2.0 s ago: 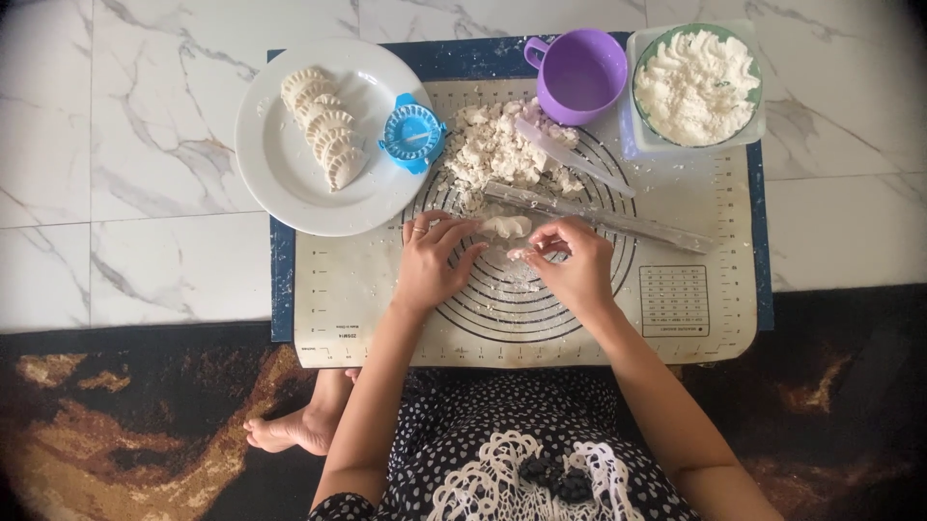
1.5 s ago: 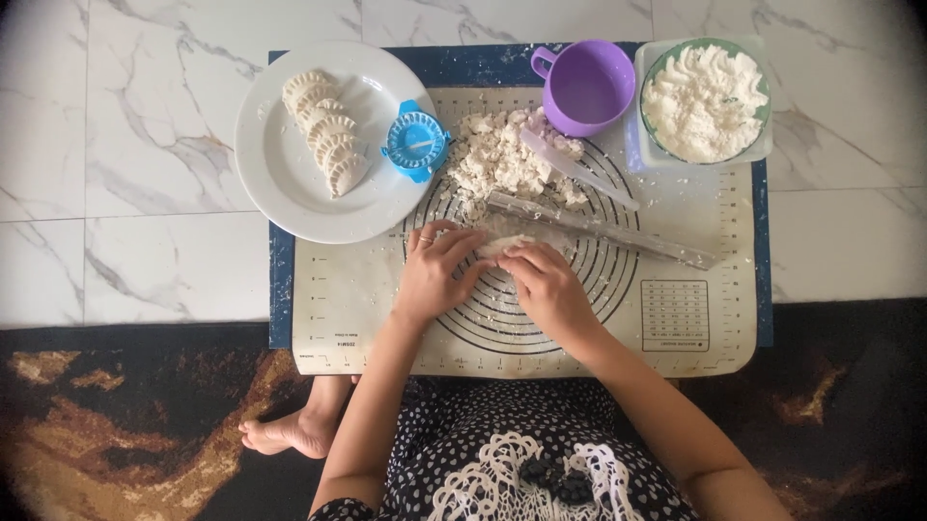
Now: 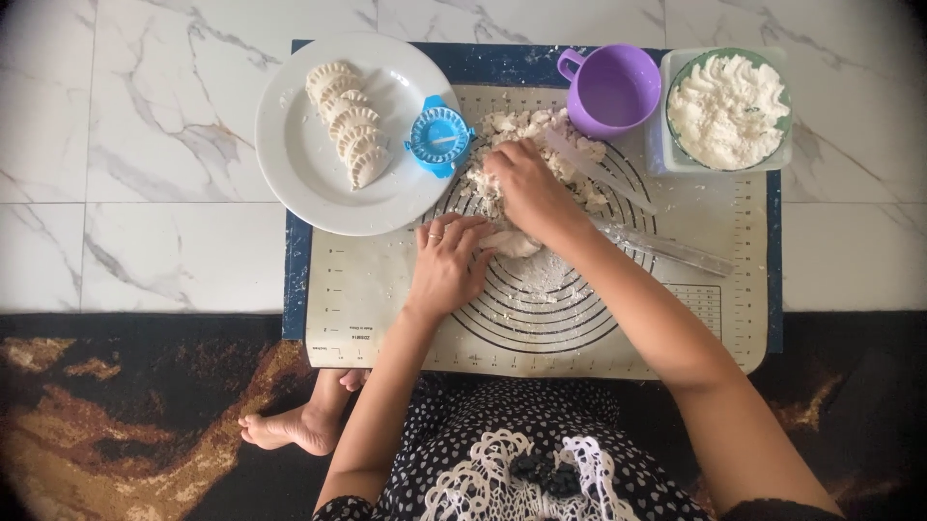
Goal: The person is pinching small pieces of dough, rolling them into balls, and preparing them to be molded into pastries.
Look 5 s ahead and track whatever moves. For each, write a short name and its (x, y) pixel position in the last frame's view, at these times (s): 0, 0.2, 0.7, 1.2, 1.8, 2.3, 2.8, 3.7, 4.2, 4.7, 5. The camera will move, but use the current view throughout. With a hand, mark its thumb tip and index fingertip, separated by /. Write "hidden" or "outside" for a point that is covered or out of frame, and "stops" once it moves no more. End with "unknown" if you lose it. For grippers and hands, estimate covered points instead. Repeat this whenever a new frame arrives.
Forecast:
left hand: (497, 247)/(491, 227) (494, 250)/(494, 228) (501, 265)/(492, 223) (497, 257)/(499, 228) (491, 244)/(494, 230) (503, 257)/(502, 235) (506, 267)/(496, 242) (507, 243)/(496, 238) (505, 245)/(504, 241) (509, 251)/(504, 223) (525, 288)/(515, 235)
right hand: (515, 175)/(489, 169) (531, 163)/(510, 149) (522, 248)/(502, 219) (525, 258)/(501, 218) (526, 246)/(504, 230) (528, 257)/(508, 232) (529, 271)/(508, 235) (529, 265)/(516, 235) (519, 269)/(518, 238) (536, 273)/(526, 225) (508, 261)/(513, 225)

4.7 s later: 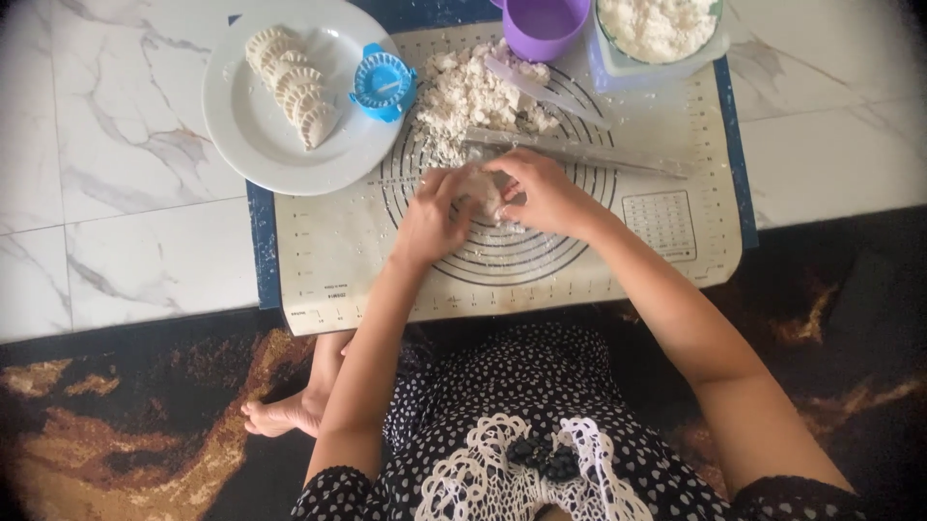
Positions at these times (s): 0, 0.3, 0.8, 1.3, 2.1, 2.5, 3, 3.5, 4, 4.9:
small lump of white dough: (481, 191) (479, 192) (478, 179) (474, 176) (482, 173) (449, 154) (432, 158) (438, 164) (445, 175) (447, 175)
metal rolling pin: (578, 152) (578, 152) (578, 152) (578, 152) (639, 162) (654, 162) stops
translucent plastic knife: (547, 94) (547, 94) (547, 94) (547, 94) (547, 94) (547, 94) (547, 94) (542, 119) (528, 184) (490, 195)
left hand: (479, 196)/(469, 169) (500, 229)/(480, 177) (488, 217)/(470, 178) (486, 204)/(472, 175) (477, 197)/(482, 183) (434, 184)/(435, 168) (425, 186)/(412, 167) (423, 188)/(414, 176) (460, 221)/(437, 177) (461, 224)/(439, 176)
right hand: (507, 211)/(489, 165) (481, 209)/(478, 169) (499, 201)/(486, 167) (495, 207)/(480, 173) (618, 175)/(601, 151) (582, 153)/(572, 119) (510, 171)/(503, 157) (555, 131)/(552, 118) (543, 199)/(542, 200) (495, 207)/(495, 209)

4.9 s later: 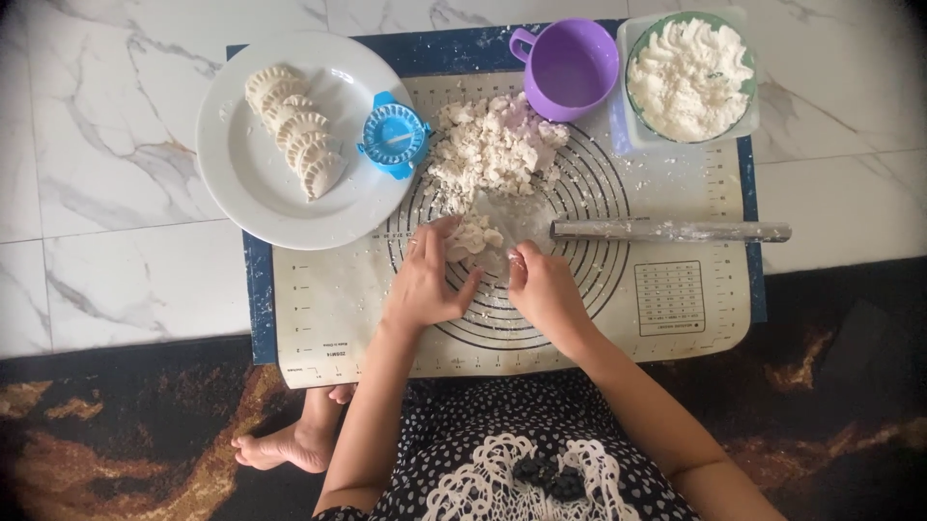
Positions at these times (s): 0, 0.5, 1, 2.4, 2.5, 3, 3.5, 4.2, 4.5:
small lump of white dough: (469, 237) (474, 240) (461, 246) (465, 242) (463, 241) (447, 242) (447, 242) (450, 252) (450, 242)
translucent plastic knife: (510, 249) (510, 249) (481, 256) (495, 267) (495, 266) (473, 237) (478, 257) (495, 262) (487, 265)
left hand: (477, 276)/(457, 225) (468, 271)/(449, 212) (465, 261)/(450, 209) (470, 257)/(435, 205) (467, 257)/(435, 204) (472, 243)/(400, 197) (458, 248)/(389, 205) (496, 274)/(436, 207) (479, 250)/(427, 204)
right hand: (514, 260)/(513, 259) (513, 255)/(509, 255) (490, 268)/(485, 261) (512, 292)/(493, 273) (518, 297)/(496, 276) (488, 266)/(471, 242) (503, 287)/(481, 260) (513, 287)/(500, 274) (503, 286)/(490, 277)

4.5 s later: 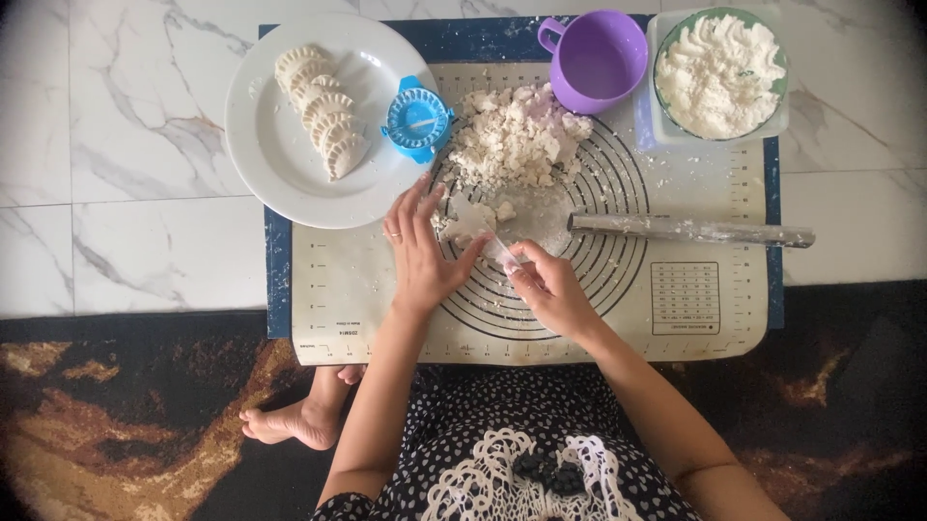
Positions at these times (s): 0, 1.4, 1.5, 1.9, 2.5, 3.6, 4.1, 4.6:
translucent plastic knife: (498, 249) (499, 238) (498, 239) (499, 238) (498, 244) (614, 178) (627, 186) (627, 186)
left hand: (491, 233)/(442, 183) (487, 235)/(448, 184) (482, 229)/(451, 183) (488, 235)/(451, 186) (482, 229)/(456, 187) (469, 215)/(449, 189) (441, 209)/(438, 209) (453, 221)/(444, 215)
right hand: (512, 271)/(500, 261) (509, 267)/(502, 250) (509, 268)/(502, 251) (510, 268)/(505, 251) (508, 271)/(502, 254) (639, 210)/(627, 181) (488, 258)/(497, 195) (464, 253)/(476, 191)

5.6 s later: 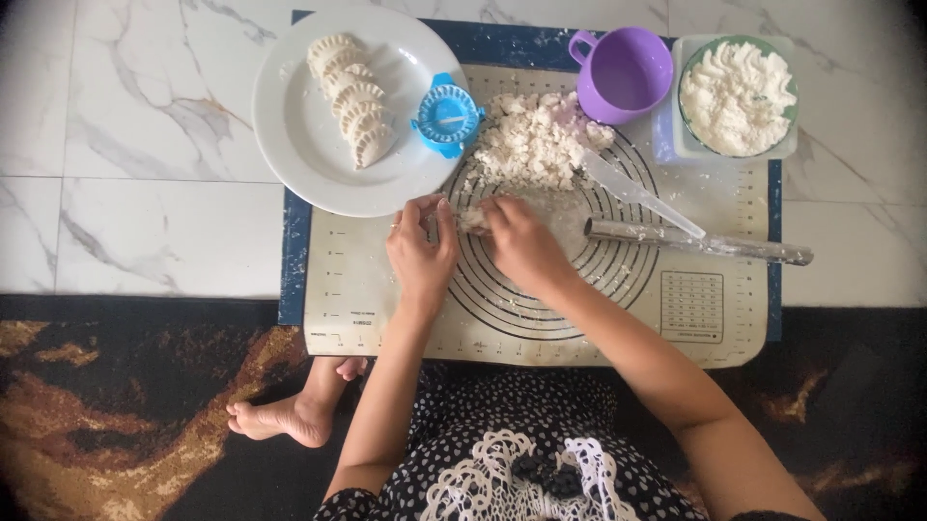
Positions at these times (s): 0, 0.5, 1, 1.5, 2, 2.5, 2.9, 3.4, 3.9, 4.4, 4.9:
small lump of white dough: (471, 220) (461, 200) (456, 241) (511, 273) (445, 210) (476, 266) (526, 269) (537, 244) (530, 249) (522, 250) (520, 242)
left hand: (443, 203)/(440, 201) (425, 199)/(431, 201) (421, 200)/(427, 200) (396, 206)/(415, 200) (387, 212)/(406, 203) (384, 212)/(404, 204) (409, 207)/(414, 209) (461, 241)/(448, 226) (525, 262)/(505, 252) (513, 276)/(523, 221) (529, 255)/(518, 220)
right hand: (497, 224)/(485, 204) (480, 208)/(460, 185) (466, 249)/(448, 239) (524, 270)/(503, 262) (454, 216)/(440, 200) (484, 262)/(464, 259) (542, 272)/(516, 250) (534, 249)/(524, 232) (548, 292)/(530, 221) (542, 262)/(519, 229) (536, 245)/(516, 224)

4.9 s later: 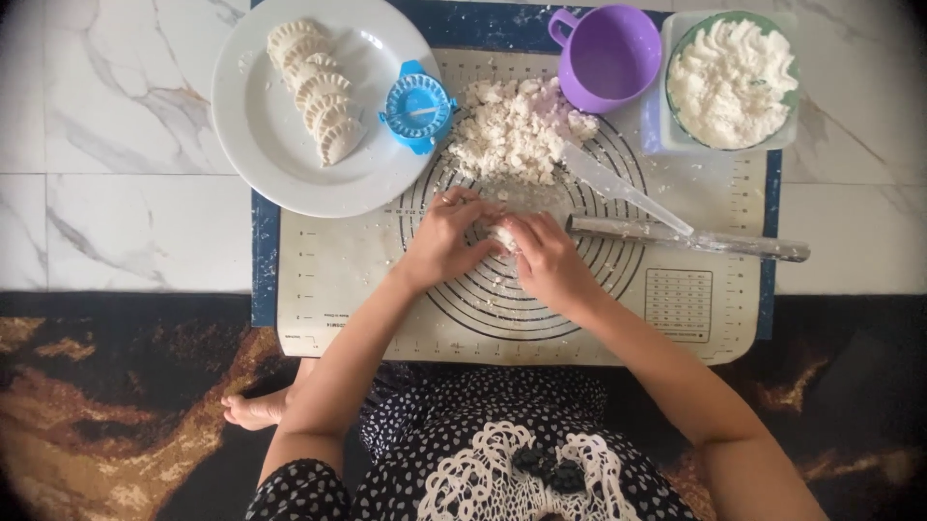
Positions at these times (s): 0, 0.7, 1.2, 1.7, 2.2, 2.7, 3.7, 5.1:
small lump of white dough: (503, 237) (514, 204) (491, 236) (491, 247) (483, 241) (490, 235) (522, 244) (517, 258)
left hand: (511, 251)/(500, 214) (478, 222)/(460, 192) (487, 236)/(478, 212) (487, 272)/(478, 222) (482, 255)/(480, 225) (478, 228)/(476, 231) (518, 281)/(508, 227) (519, 295)/(513, 243)
right hand: (520, 240)/(497, 220) (530, 218)/(511, 189) (510, 242)/(479, 219) (517, 260)/(493, 229) (508, 250)/(484, 225) (514, 237)/(490, 219) (546, 261)/(524, 228) (545, 280)/(524, 239)

